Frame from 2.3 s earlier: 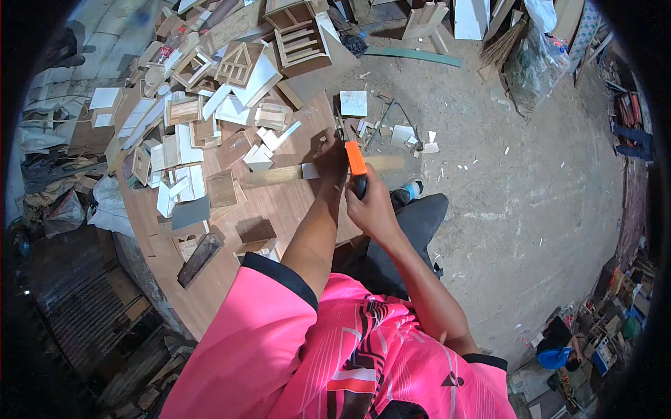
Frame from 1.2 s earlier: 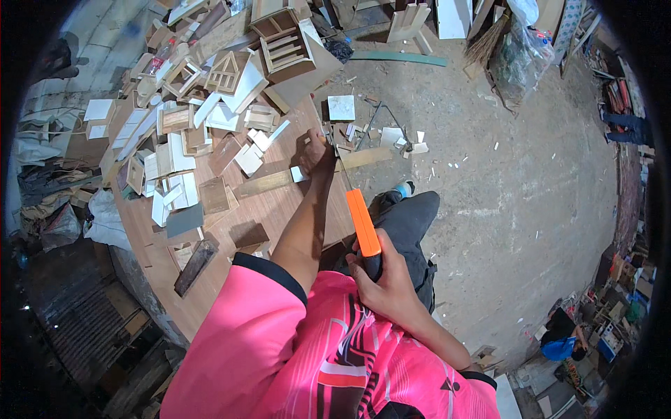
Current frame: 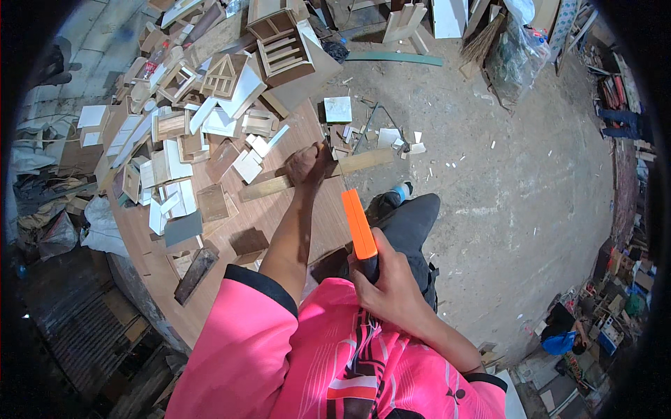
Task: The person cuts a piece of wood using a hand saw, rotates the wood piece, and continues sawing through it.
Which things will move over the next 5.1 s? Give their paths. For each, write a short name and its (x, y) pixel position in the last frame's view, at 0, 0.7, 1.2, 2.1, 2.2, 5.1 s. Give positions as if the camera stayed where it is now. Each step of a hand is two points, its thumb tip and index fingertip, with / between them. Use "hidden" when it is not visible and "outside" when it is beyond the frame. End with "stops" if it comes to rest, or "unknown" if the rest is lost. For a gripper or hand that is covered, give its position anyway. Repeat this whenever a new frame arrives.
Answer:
hand saw with orange and black handle: (354, 207) (353, 206) (343, 182) (350, 200) (346, 187) (357, 198)
right hand: (354, 271)/(360, 243) (353, 269)/(360, 240) (348, 234)/(349, 214) (349, 240)/(353, 232) (349, 229)/(353, 221) (359, 252)/(363, 223)

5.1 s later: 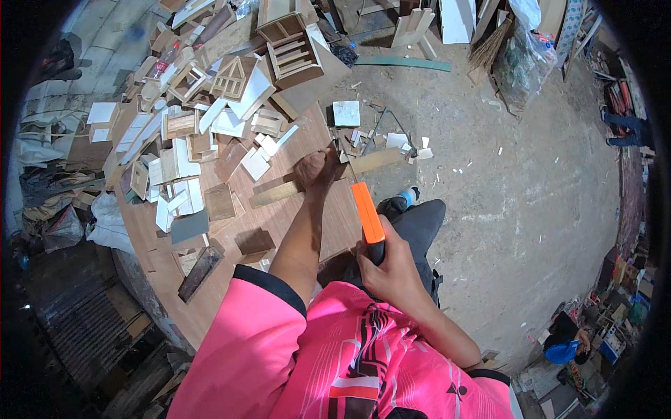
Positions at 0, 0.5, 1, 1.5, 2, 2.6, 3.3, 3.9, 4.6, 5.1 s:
hand saw with orange and black handle: (363, 199) (354, 188) (356, 195) (364, 211) (365, 222) (347, 178) (359, 148) (315, 117) (324, 122) (324, 118)
right hand: (363, 253)/(368, 224) (354, 235)/(360, 217) (354, 238)/(357, 222) (363, 263)/(368, 240) (363, 295)/(374, 261) (350, 220)/(351, 205) (352, 184)/(357, 170) (317, 146)/(324, 148) (321, 142)/(326, 146) (321, 137)/(326, 140)

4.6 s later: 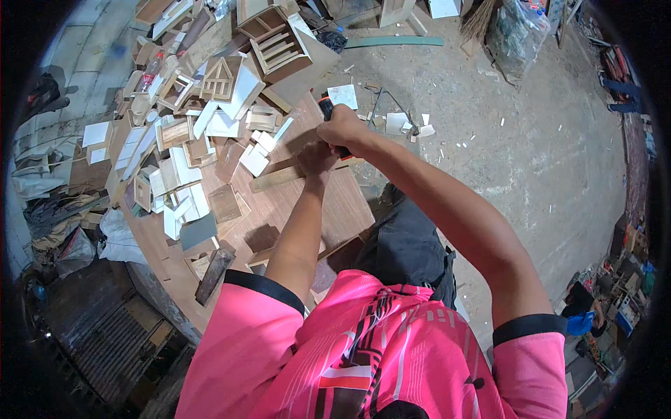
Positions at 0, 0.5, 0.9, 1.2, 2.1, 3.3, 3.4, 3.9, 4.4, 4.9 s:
hand saw with orange and black handle: (326, 109) (326, 105) (353, 104) (345, 118) (372, 143) (368, 150) (369, 150) (369, 182) (371, 184) (365, 193)
long flat wood strip: (323, 168) (327, 163) (330, 162) (334, 160) (338, 157) (338, 158) (338, 159) (328, 159) stops
left hand: (339, 144)/(332, 146) (345, 143)/(334, 141) (345, 144)/(334, 143) (341, 145)/(332, 143) (334, 134)/(330, 146) (344, 136)/(338, 144) (343, 140)/(337, 147) (330, 149)/(324, 137) (337, 165)/(326, 141) (343, 168)/(338, 150)
right hand: (325, 130)/(331, 133) (324, 125)/(330, 128) (340, 116)/(347, 121) (339, 134)/(342, 132) (368, 184)/(377, 167) (372, 189)/(374, 182) (372, 190)/(375, 183) (376, 227)/(377, 216) (378, 233)/(376, 211) (372, 244)/(371, 227)

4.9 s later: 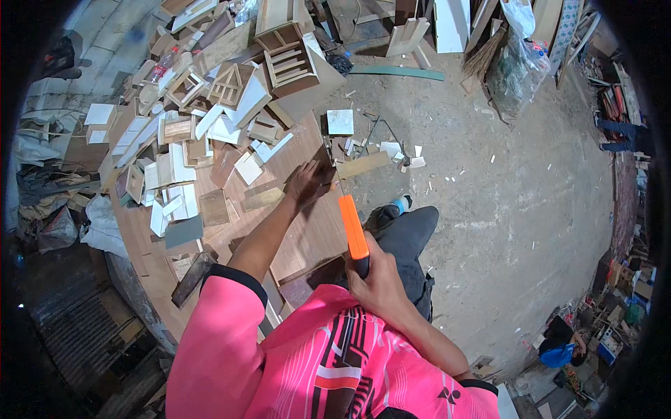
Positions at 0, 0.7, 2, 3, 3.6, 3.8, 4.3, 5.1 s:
hand saw with orange and black handle: (350, 212) (349, 189) (346, 178) (346, 202) (351, 198) (352, 184) (343, 195) (351, 164)
left hand: (330, 188)/(327, 170) (331, 186)/(331, 169) (332, 189)/(336, 174) (332, 187)/(334, 174) (330, 187)/(329, 176) (335, 187)/(339, 171) (330, 188)/(332, 175) (340, 194)/(344, 173)
right hand: (353, 262)/(353, 246) (352, 239)/(352, 216) (347, 221)/(351, 215) (346, 249)/(348, 236) (351, 243)/(354, 231) (352, 227)/(356, 222) (345, 238)/(349, 230) (346, 193)/(354, 183)

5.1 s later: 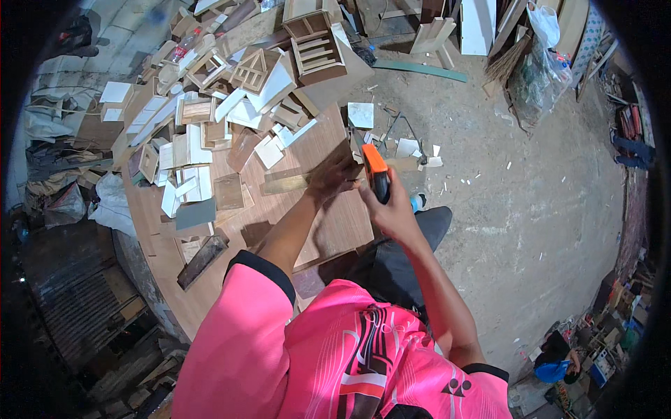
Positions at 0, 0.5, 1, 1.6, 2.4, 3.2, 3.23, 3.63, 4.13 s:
hand saw with orange and black handle: (372, 158) (374, 133) (350, 101) (358, 119) (353, 120) (369, 122) (364, 122) (362, 140) (365, 132)
right hand: (365, 186)/(374, 177) (364, 158)/(364, 146) (345, 127)/(348, 126) (355, 150)/(357, 149) (342, 140)/(348, 141) (351, 142)/(353, 143) (351, 140)/(354, 141) (354, 155)/(357, 152) (356, 147)/(357, 146)

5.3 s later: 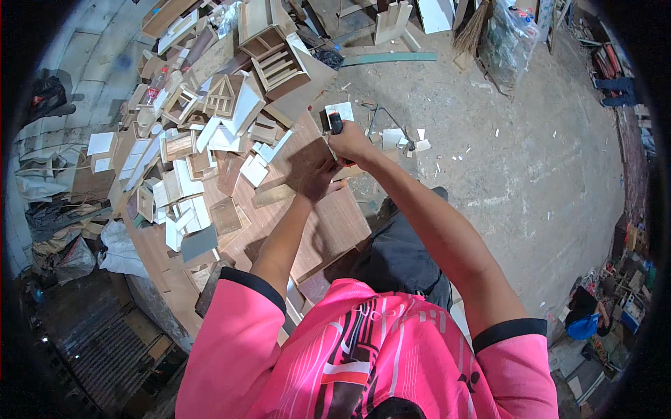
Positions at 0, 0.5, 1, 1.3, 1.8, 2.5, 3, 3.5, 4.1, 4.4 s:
hand saw with orange and black handle: (335, 124) (331, 148) (355, 179) (336, 161) (367, 214) (344, 184) (359, 189) (345, 176) (341, 172) (349, 169)
left hand: (343, 184)/(341, 164) (339, 184)/(336, 165) (338, 191)/(339, 171) (343, 188)/(343, 167) (332, 179)/(327, 157) (335, 182)/(334, 170) (336, 183)/(330, 169) (339, 178)/(335, 162) stops
right hand: (328, 141)/(331, 139) (332, 172)/(334, 162) (358, 215)/(359, 199) (340, 195)/(342, 185) (369, 266)/(371, 236) (349, 231)/(350, 211) (362, 236)/(363, 217) (353, 221)/(355, 212) (351, 207)/(355, 201) (355, 212)/(356, 200)

